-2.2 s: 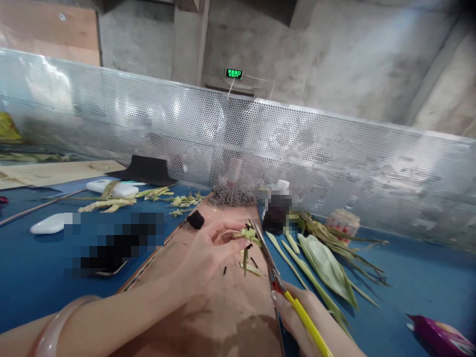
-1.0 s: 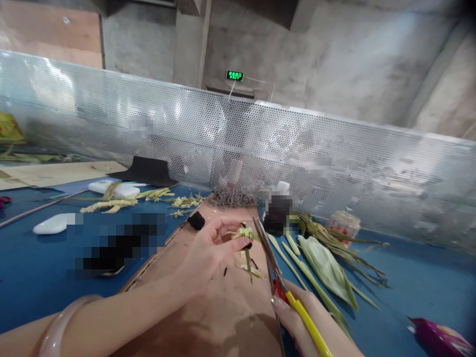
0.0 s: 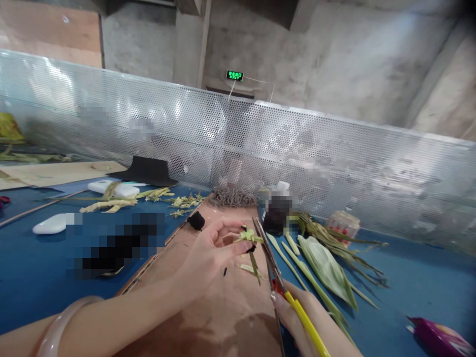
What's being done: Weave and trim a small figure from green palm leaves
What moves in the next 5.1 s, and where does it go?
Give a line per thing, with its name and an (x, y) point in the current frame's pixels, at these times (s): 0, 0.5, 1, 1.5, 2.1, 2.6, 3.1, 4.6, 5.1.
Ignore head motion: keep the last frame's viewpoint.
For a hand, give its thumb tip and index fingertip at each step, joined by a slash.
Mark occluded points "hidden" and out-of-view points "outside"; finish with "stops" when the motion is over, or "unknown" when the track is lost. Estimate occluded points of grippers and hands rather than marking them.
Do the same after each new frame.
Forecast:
small woven palm leaf figure: (249, 238) (248, 238) (248, 236) (245, 233) (242, 228) (234, 213) (226, 207) stops
scissors with yellow and red handles: (279, 284) (278, 284) (278, 283) (290, 274) (291, 280) (280, 284) (273, 295) stops
left hand: (248, 244)/(243, 229) (247, 243)/(242, 229) (246, 241)/(242, 227) (243, 236)/(241, 223) (239, 230)/(238, 212) (232, 216)/(230, 204) (227, 210)/(222, 198) stops
right hand: (268, 290)/(270, 312) (266, 293)/(271, 314) (268, 290)/(274, 315) (277, 276)/(276, 300) (276, 281)/(275, 299) (269, 290)/(273, 313) (265, 315)/(278, 330) stops

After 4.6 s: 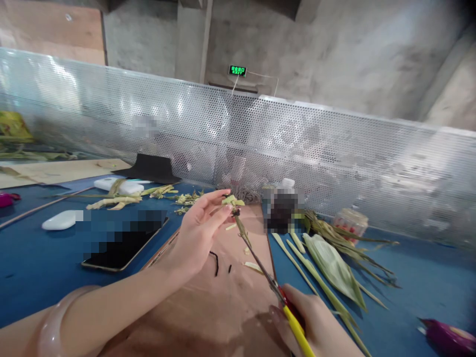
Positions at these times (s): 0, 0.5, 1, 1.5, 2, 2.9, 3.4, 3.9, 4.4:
scissors with yellow and red handles: (278, 292) (277, 291) (278, 290) (278, 289) (280, 289) (281, 289) (287, 282) (293, 280) (287, 280)
right hand: (270, 311)/(281, 326) (269, 311)/(284, 324) (268, 305)/(285, 321) (270, 304)/(287, 324) (270, 310)/(280, 327) (272, 300)/(291, 326) (278, 300)/(287, 307) (282, 292)/(289, 287) (277, 294)/(282, 297)

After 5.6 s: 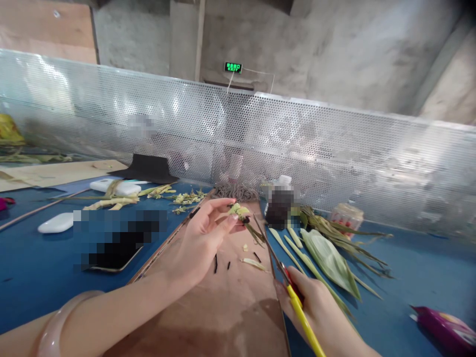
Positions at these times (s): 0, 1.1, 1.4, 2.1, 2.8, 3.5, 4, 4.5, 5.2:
left hand: (234, 217)/(235, 203) (235, 214)/(232, 201) (238, 219)/(239, 207) (239, 220)/(239, 206) (237, 221)/(235, 207) (237, 218)/(229, 214) (238, 219)/(228, 216) (236, 218)/(227, 213) (236, 219)/(230, 210)
right hand: (276, 286)/(289, 300) (270, 292)/(282, 303) (271, 291)/(281, 302) (273, 283)/(278, 302) (272, 293)/(285, 300) (278, 296)/(283, 292) (274, 291)/(281, 292) (276, 293)/(287, 301) (270, 297)/(278, 299)

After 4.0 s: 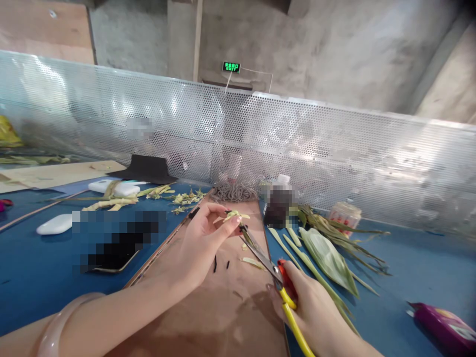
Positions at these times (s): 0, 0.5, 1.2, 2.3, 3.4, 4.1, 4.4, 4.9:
scissors with yellow and red handles: (276, 275) (276, 277) (276, 279) (277, 275) (277, 275) (276, 273) (276, 274) (286, 273)
left hand: (237, 219)/(227, 215) (235, 217)/(225, 213) (235, 218)/(228, 209) (236, 220)/(229, 212) (235, 219)/(229, 211) (238, 224)/(230, 215) (237, 224)/(232, 216) (237, 219)/(234, 203)
right hand: (272, 289)/(280, 290) (275, 292)/(286, 299) (269, 295)/(277, 297) (280, 296)/(286, 298) (275, 293)/(281, 292) (281, 293)/(286, 293) (280, 290)/(285, 291) (271, 283)/(284, 289)

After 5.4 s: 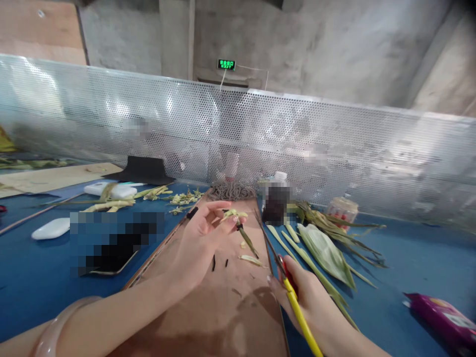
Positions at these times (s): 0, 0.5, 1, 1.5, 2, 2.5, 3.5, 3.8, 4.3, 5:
left hand: (233, 219)/(231, 206) (233, 216)/(233, 205) (230, 216)/(226, 214) (227, 214)/(220, 215) (229, 218)/(224, 217) stops
right hand: (268, 280)/(280, 286) (267, 285)/(278, 290) (266, 285)/(278, 292) (265, 290)/(275, 289) (264, 288)/(276, 290) (266, 280)/(279, 289) (268, 288)/(278, 291) (267, 286)/(278, 292) (268, 285)/(282, 296) (268, 282)/(282, 293)

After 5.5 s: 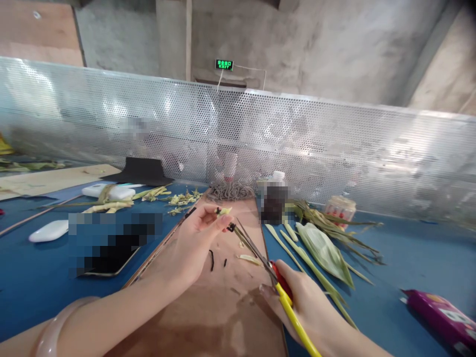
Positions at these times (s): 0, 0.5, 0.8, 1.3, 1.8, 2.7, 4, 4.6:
small woven palm leaf figure: (226, 215) (225, 213) (227, 216) (227, 216) (226, 215) (234, 223) (240, 233) (230, 219)
left hand: (228, 217)/(223, 215) (228, 214)/(222, 212) (230, 218)/(225, 214) (229, 217)/(225, 215) (229, 217)/(224, 215) (234, 226)/(231, 226) (243, 235)/(236, 235) (231, 221)/(228, 221)

